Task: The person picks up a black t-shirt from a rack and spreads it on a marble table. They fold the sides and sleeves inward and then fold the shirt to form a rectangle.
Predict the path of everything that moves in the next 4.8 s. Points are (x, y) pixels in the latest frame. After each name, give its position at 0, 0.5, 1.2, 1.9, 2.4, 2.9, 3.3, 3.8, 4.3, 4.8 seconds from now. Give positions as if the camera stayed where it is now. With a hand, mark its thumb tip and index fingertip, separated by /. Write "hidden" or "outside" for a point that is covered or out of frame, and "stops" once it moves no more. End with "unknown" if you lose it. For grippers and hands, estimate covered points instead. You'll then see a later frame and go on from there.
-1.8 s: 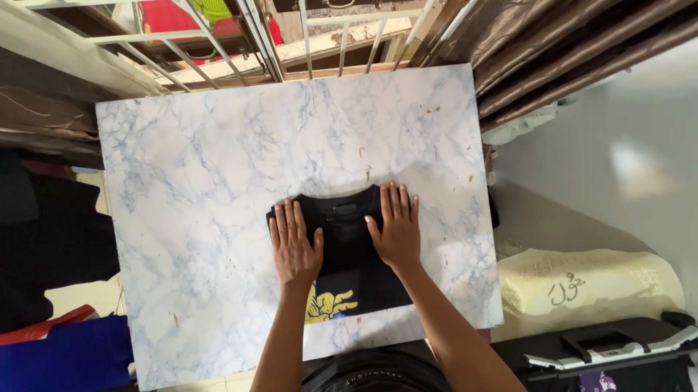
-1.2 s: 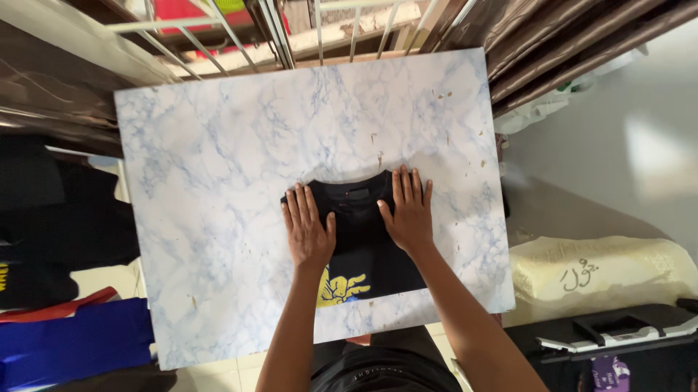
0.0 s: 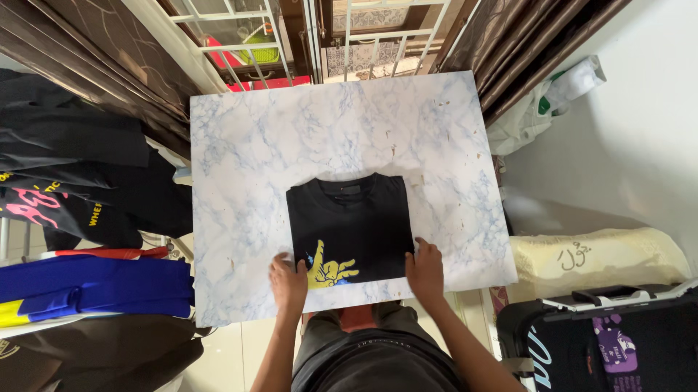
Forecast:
left hand: (304, 262)/(286, 255) (334, 269)/(315, 245) (414, 237)/(401, 235) (391, 241)/(386, 244) (397, 237)/(388, 237) (392, 236)/(378, 222) (397, 239)/(385, 219) (394, 240)/(383, 221) (387, 240)/(378, 221) (384, 239)/(376, 221)
right hand: (407, 252)/(415, 238) (397, 275)/(405, 245) (434, 252)/(430, 244) (406, 235)/(400, 234) (401, 242)/(391, 240) (405, 251)/(406, 236) (406, 232)/(414, 230) (399, 235)/(402, 224) (393, 235)/(391, 225) (396, 245)/(392, 221)

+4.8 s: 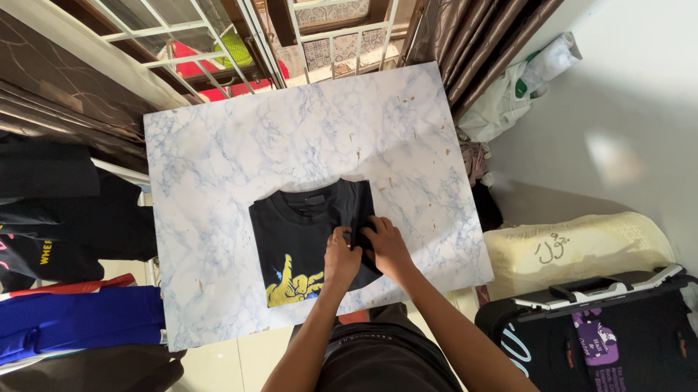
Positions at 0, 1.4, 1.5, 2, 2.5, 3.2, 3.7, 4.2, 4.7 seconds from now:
left hand: (356, 248)/(347, 230) (360, 235)/(363, 231) (359, 237)/(364, 230) (370, 232)/(373, 218) (370, 194)/(372, 180) (375, 207)/(374, 190) (380, 215)/(368, 180) (356, 228)/(349, 206) (327, 254)/(308, 232)
right hand: (368, 253)/(362, 229) (384, 253)/(377, 213) (382, 254)/(387, 222) (379, 275)/(387, 271) (380, 266)/(387, 270) (379, 270)/(377, 248) (376, 277)/(371, 248) (373, 269)/(371, 247) (332, 267)/(326, 241)

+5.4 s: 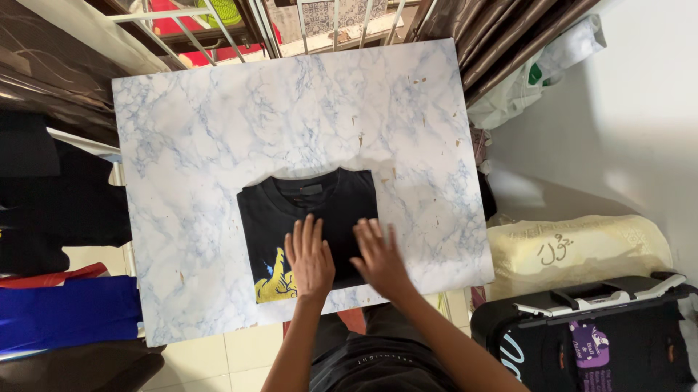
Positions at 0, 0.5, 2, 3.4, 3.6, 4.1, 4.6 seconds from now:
left hand: (325, 242)/(317, 220) (326, 229)/(316, 205) (325, 228)/(316, 204) (318, 264)/(294, 243) (295, 279)/(272, 258) (277, 282)/(247, 265) (282, 263)/(263, 239)
right hand: (352, 259)/(360, 227) (341, 241)/(344, 212) (322, 216)/(328, 186) (355, 282)/(351, 248) (355, 278)/(352, 246) (361, 265)/(353, 242) (358, 260)/(351, 242)

